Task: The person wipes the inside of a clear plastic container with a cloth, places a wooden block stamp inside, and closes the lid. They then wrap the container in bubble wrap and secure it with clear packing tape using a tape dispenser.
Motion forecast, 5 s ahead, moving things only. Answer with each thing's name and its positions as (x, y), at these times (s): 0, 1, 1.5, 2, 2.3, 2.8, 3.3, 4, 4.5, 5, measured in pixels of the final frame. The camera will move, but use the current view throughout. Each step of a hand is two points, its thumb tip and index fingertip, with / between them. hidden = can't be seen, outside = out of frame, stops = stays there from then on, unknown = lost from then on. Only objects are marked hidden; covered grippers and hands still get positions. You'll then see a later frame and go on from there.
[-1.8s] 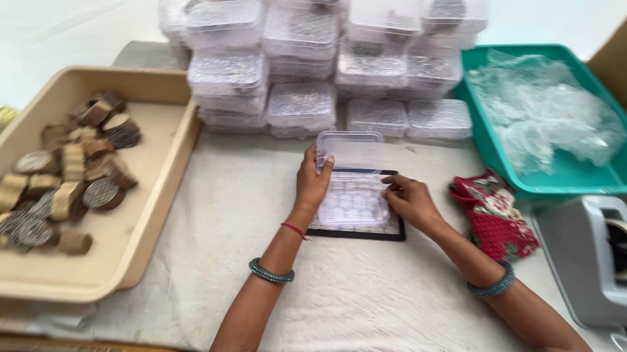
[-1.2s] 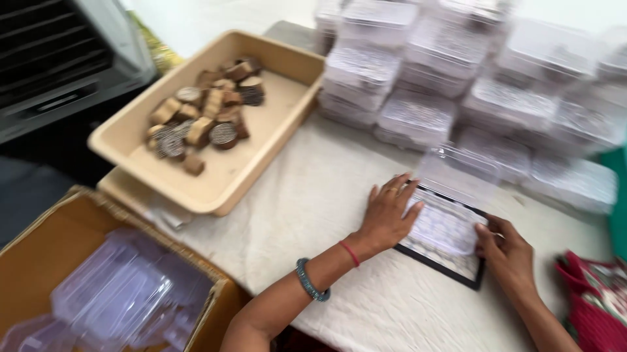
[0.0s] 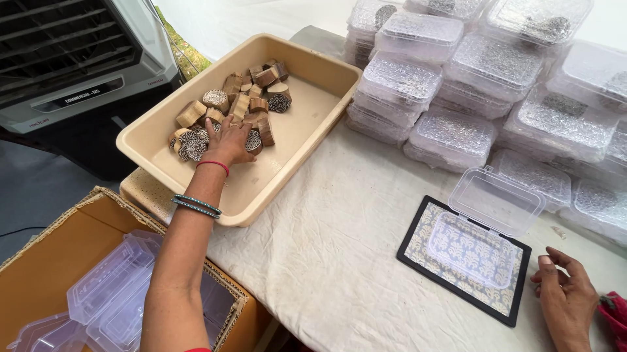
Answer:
round carved wooden stamp: (252, 140) (427, 108) (574, 319) (574, 331) (574, 338) (574, 351) (562, 334) (556, 332) (583, 347) (575, 319)
red floral cloth: (614, 315) (614, 315) outside (553, 316) (546, 313) (584, 338) (578, 342) (594, 347) (591, 341) (588, 325)
left hand: (254, 161)/(248, 123) (446, 138)/(414, 72) outside/(595, 302) (549, 343)/(573, 273) (546, 336)/(545, 253) outside/(601, 330) outside/(571, 306) outside/(550, 315) outside/(587, 321) outside/(578, 291)
right hand: (544, 261)/(552, 255) (579, 290)/(589, 275) outside outside/(580, 334) outside/(574, 340) (622, 350)/(581, 318) outside/(591, 328) outside/(614, 331) outside/(597, 331) (599, 337)/(604, 313)

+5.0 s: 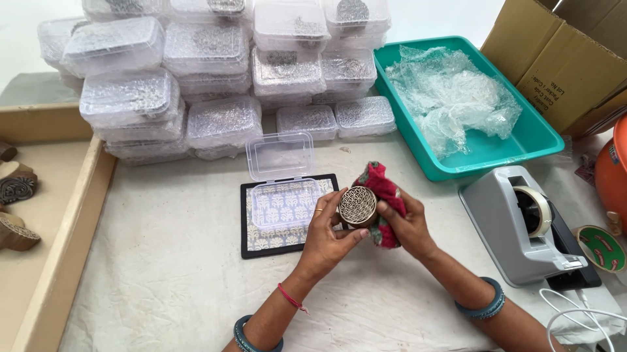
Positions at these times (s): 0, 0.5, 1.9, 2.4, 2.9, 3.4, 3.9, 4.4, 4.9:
round carved wooden stamp: (358, 206) (341, 196) (327, 215) (284, 200) (274, 199) (269, 205) stops
small carved wooden stamp: outside outside outside outside outside outside outside (20, 287) (85, 236)
red floral cloth: (383, 198) (368, 204) (418, 182) stops
left hand: (368, 232)/(348, 186) (351, 208)/(338, 190) (327, 243)/(303, 199) (276, 233)/(255, 206) (272, 232)/(254, 207) (266, 230)/(246, 207) (55, 235)/(38, 223) (2, 302)/outside (104, 251)/(53, 203)
right hand: (379, 205)/(375, 187) (371, 231)/(365, 208) (326, 240)/(322, 195) (280, 221)/(287, 188) (274, 215)/(274, 189) (308, 217)/(305, 191) (306, 221)/(304, 195) stops

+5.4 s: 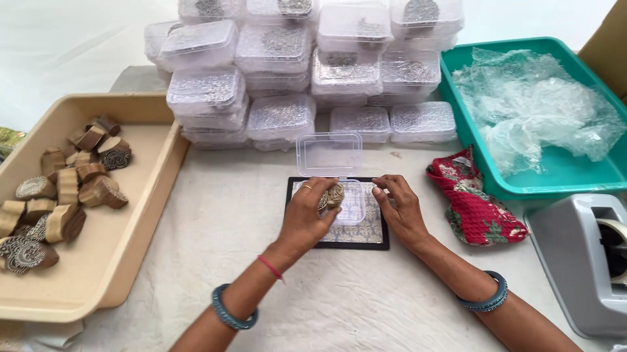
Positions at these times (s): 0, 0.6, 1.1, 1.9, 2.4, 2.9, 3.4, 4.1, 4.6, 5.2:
clear plastic container with hinged lid: (333, 186) (333, 186) (331, 187) (326, 195) (326, 195) (326, 195) (326, 195) (328, 199) (322, 193) (325, 194)
small carved wooden stamp: (334, 196) (338, 201) (339, 202) (374, 214) (403, 224) (396, 221) (388, 218) (358, 202) (347, 200) (348, 203)
red floral cloth: (473, 202) (473, 202) (473, 202) (399, 207) (450, 206) (429, 243) (456, 208) stops
left hand: (340, 211)/(336, 171) (345, 213)/(338, 187) (343, 216)/(334, 199) (403, 236)/(401, 217) (407, 237)/(399, 210) (401, 230)/(389, 208) (380, 232)/(382, 205) (310, 218)/(291, 182) (322, 233)/(296, 188) (321, 235)/(292, 183)
right hand: (374, 189)/(373, 181) (369, 194)/(370, 185) (372, 193)/(375, 181) (421, 242)/(415, 217) (467, 224)/(465, 200) (435, 244)/(431, 223) (388, 233)/(387, 198) (345, 212)/(353, 195) (331, 212)/(340, 195) (339, 204)/(343, 182)

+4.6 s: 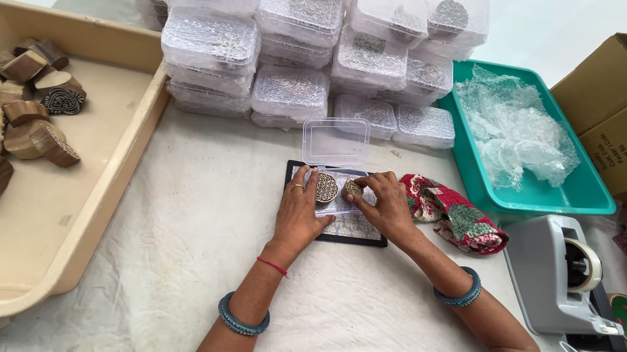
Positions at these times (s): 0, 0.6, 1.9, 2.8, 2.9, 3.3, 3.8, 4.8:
clear plastic container with hinged lid: (335, 179) (338, 181) (347, 191) stops
left hand: (333, 220)/(314, 169) (331, 222)/(312, 163) (337, 234)/(337, 181) (352, 238)/(360, 197) (353, 235)/(362, 196) (349, 230)/(363, 197) (343, 225)/(353, 200) (333, 215)/(341, 206)
right hand: (347, 200)/(356, 184) (358, 194)/(364, 172) (376, 215)/(374, 202) (377, 217)/(372, 199) (378, 217)/(371, 200) (378, 221)/(371, 200) (375, 224)/(373, 198) (374, 223)/(372, 199)

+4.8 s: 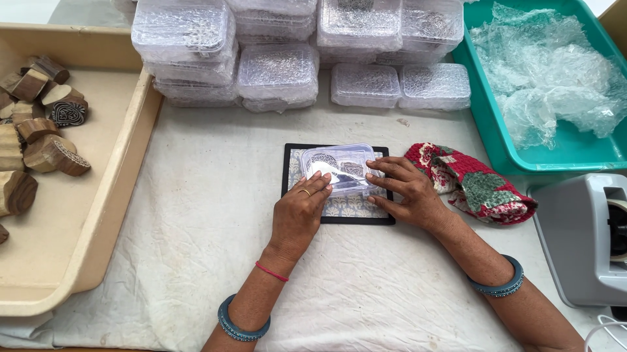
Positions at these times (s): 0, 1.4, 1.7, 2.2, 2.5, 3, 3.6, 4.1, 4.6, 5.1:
sheet of bubble wrap: (547, 76) (547, 76) (547, 76) (547, 76) (547, 76) (547, 76) (547, 76) (547, 76) (532, 79) (544, 94)
left hand: (327, 199)/(333, 189) (321, 199)/(327, 187) (323, 197)/(327, 186) (319, 190)/(324, 180) (309, 182)/(305, 158) (307, 187)/(311, 176) (354, 219)/(359, 181) (337, 206)/(333, 170) (309, 184)/(306, 161) (317, 189)/(316, 166)
right hand: (370, 203)/(364, 179) (369, 192)/(368, 154) (369, 193)/(365, 147) (367, 195)/(365, 150) (368, 190)/(373, 141) (370, 179)/(371, 147) (364, 194)/(365, 154) (407, 163)/(412, 133) (570, 106)/(567, 95) (608, 80)/(619, 79)

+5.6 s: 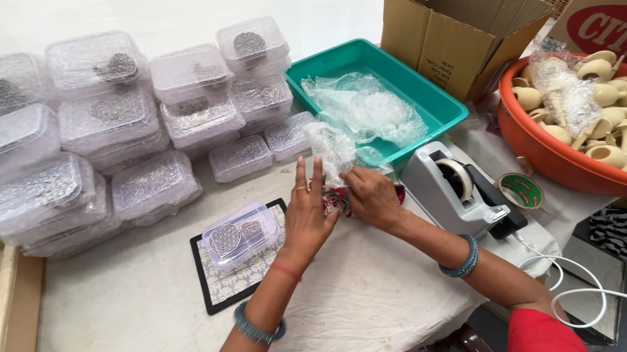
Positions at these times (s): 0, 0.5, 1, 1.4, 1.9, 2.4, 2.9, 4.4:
sheet of bubble wrap: (335, 152) (338, 153) (271, 169) (237, 219) (247, 269) (238, 266) (237, 282) (282, 254)
left hand: (339, 210)/(316, 157) (326, 182)/(326, 164) (230, 184)/(247, 183) (185, 249)/(205, 241) (170, 283)/(190, 276) (150, 290)/(159, 290) (177, 287)/(191, 276) (214, 251)/(226, 239)
right hand: (347, 188)/(343, 177) (372, 142)/(341, 126) (391, 135)/(377, 125) (281, 222)/(262, 169) (261, 207)/(258, 210) (272, 192)/(271, 201) (217, 289)/(181, 237) (241, 232)/(235, 224)

